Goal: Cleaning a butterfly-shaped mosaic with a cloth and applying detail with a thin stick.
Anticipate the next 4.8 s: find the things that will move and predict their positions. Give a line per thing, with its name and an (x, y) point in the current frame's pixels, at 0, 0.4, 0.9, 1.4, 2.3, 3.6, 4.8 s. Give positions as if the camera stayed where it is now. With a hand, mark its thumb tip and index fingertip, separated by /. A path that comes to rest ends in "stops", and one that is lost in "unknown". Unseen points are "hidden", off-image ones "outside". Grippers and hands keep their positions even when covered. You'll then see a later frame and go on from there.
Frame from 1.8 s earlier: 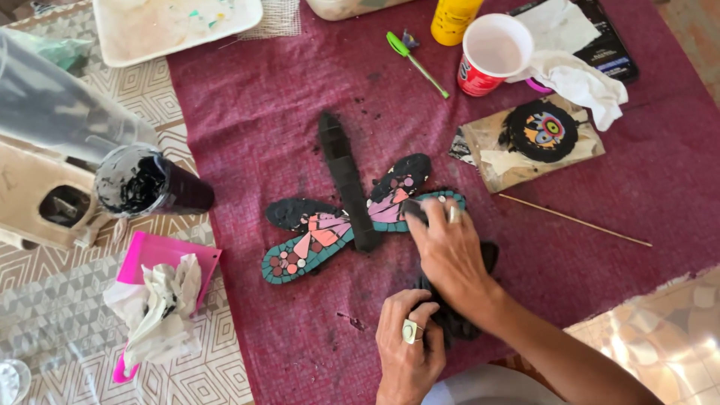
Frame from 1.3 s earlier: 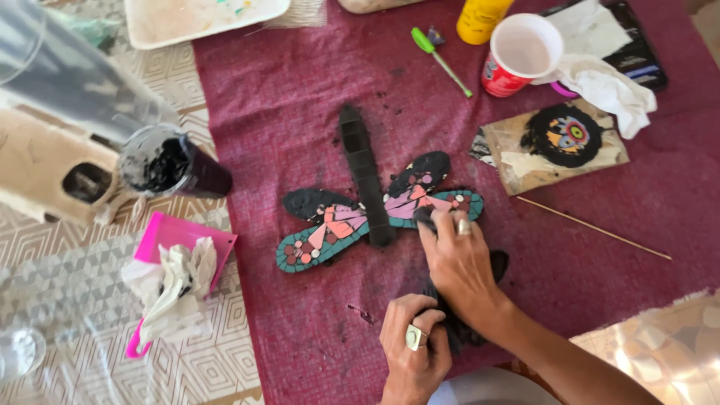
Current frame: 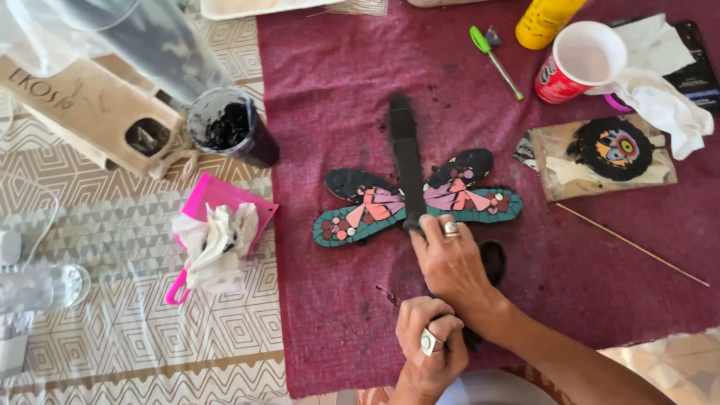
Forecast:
black cloth: (486, 268) (457, 263) (450, 260) (442, 260) (418, 308) (439, 259) (432, 256)
left hand: (444, 314)/(457, 327) (411, 320)/(421, 326) (404, 327)/(414, 334) (404, 329)/(414, 334) (400, 334)/(410, 336) (399, 332)/(408, 336) (383, 327)/(394, 337)
right hand: (412, 233)/(415, 230) (393, 220)/(388, 217) (370, 244)/(372, 238) (362, 235)/(362, 221) (370, 242)/(367, 234) (361, 260)/(363, 252) (347, 233)/(346, 223)

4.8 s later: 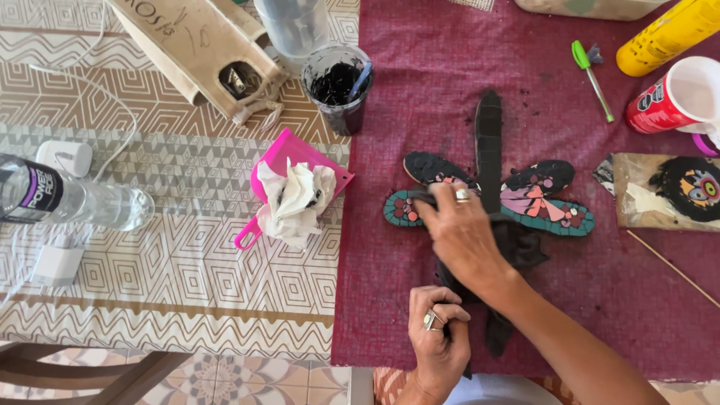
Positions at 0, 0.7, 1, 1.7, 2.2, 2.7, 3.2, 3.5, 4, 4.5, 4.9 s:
black cloth: (512, 250) (516, 249) (512, 251) (510, 254) (505, 253) (513, 251) (517, 251) (517, 252) (459, 278) (518, 267) (527, 265)
thin wooden stick: (681, 275) (681, 275) (681, 275) (681, 275) (681, 275) (681, 275) (681, 275) (681, 275) (681, 275) (681, 275) (696, 289)
left hand: (448, 307)/(462, 318) (448, 307)/(465, 316) (447, 307)/(464, 316) (446, 311)/(462, 317) (444, 311)/(457, 320) (446, 306)/(462, 318) (446, 306)/(460, 319) (447, 307)/(461, 319) (440, 307)/(454, 304) (481, 291)/(504, 259) (515, 287)/(516, 253)
right hand: (419, 211)/(419, 202) (418, 221)/(419, 214) (418, 219)/(413, 213) (407, 209)/(401, 205) (412, 207)/(404, 201) (424, 216)/(422, 207) (421, 210)/(415, 201) (429, 210)/(425, 200) (456, 247)/(438, 237) (645, 260)/(638, 243) (670, 278)/(656, 246)

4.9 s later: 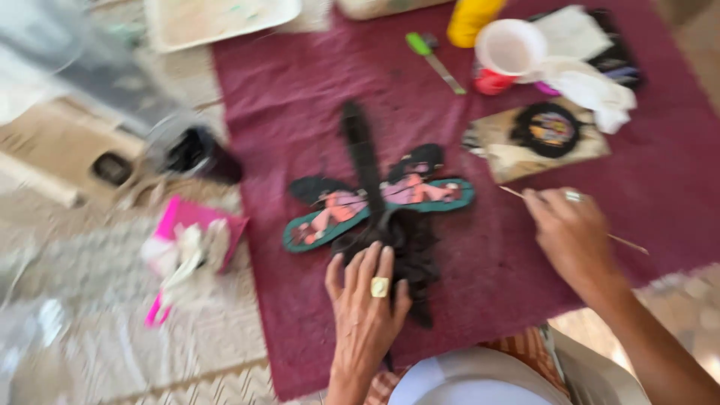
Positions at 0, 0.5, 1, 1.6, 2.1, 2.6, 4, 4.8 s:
black cloth: (405, 256) (394, 258) (388, 271) (391, 279) stops
thin wooden stick: (574, 219) (396, 153) (375, 151) (315, 132) (313, 133) (311, 138) (317, 137) (322, 135)
left hand: (403, 280)/(391, 249) (384, 281)/(375, 259) (376, 280)/(368, 258) stops
right hand: (549, 218)/(527, 194) (380, 154)/(384, 155) (315, 204)/(314, 204) (300, 190)/(299, 181) (302, 193)/(298, 182) (300, 197)/(296, 189) (301, 197)/(296, 187) (304, 193)/(298, 183)

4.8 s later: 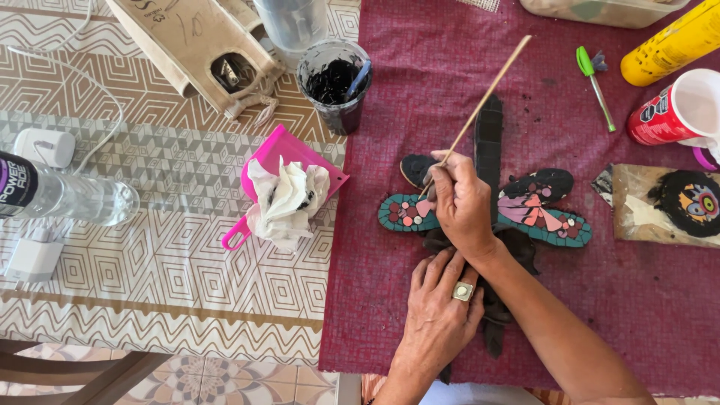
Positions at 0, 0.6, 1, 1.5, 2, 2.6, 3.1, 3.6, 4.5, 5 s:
left hand: (479, 288)/(477, 262) (462, 278)/(439, 236) stops

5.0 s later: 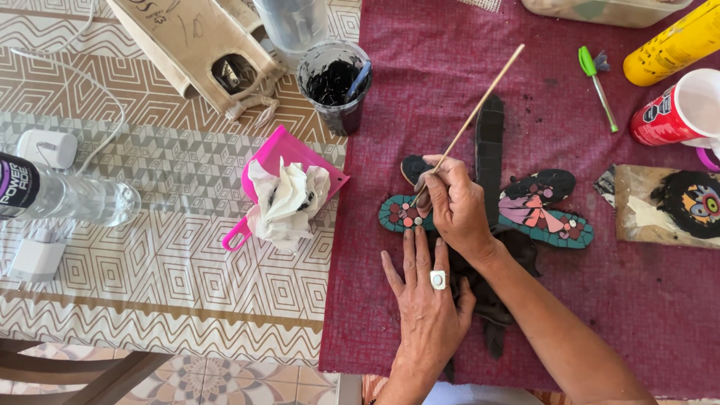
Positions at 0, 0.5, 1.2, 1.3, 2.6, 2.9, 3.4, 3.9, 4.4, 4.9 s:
black cloth: (487, 290) (487, 290) (487, 290) (487, 290) (487, 290) (487, 290) (487, 290) (487, 290) (495, 295) (504, 290)
thin wooden stick: (468, 124) (474, 122) (493, 121) (491, 122) (503, 129) (492, 136) (487, 139) (566, 209) (513, 290) (544, 274)
left hand: (462, 280)/(441, 237) (462, 281)/(441, 237) (463, 281)/(442, 239) (463, 282)/(442, 239) (463, 280)/(442, 239) (463, 280)/(442, 237) (464, 281)/(442, 239) (465, 282)/(446, 241) (465, 279)/(465, 259) (461, 279)/(463, 251)
right hand: (429, 176)/(426, 162) (430, 175)/(430, 162) (447, 167)/(444, 160) (443, 168)/(442, 160) (450, 167)/(452, 159) (432, 175)/(439, 169) (431, 179)/(437, 171) (481, 177)/(492, 180) (475, 271)/(472, 251) (484, 225)/(480, 210)

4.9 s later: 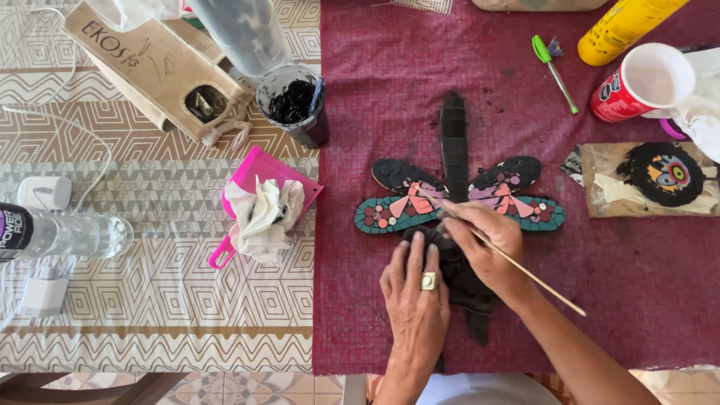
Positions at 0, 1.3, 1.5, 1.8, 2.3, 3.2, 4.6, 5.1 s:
black cloth: (464, 279) (423, 288) (418, 292) (428, 291) (430, 289) (449, 286) stops
thin wooden stick: (509, 259) (481, 308) (478, 317) (480, 311) (484, 305) (507, 291) (508, 285) (510, 283)
left hand: (436, 273)/(434, 245) (345, 272)/(355, 275) (361, 254)/(361, 229) (384, 243)/(396, 214) (375, 236)/(392, 206) (408, 252)/(420, 218) (399, 253)/(412, 220) (400, 255)/(412, 219)
right hand: (448, 219)/(443, 205) (441, 293)/(432, 265) (429, 301)/(427, 283) (438, 285)/(431, 281) (446, 275)/(437, 272) (460, 244)/(464, 243) (466, 239)/(471, 241) (470, 234)/(476, 237)

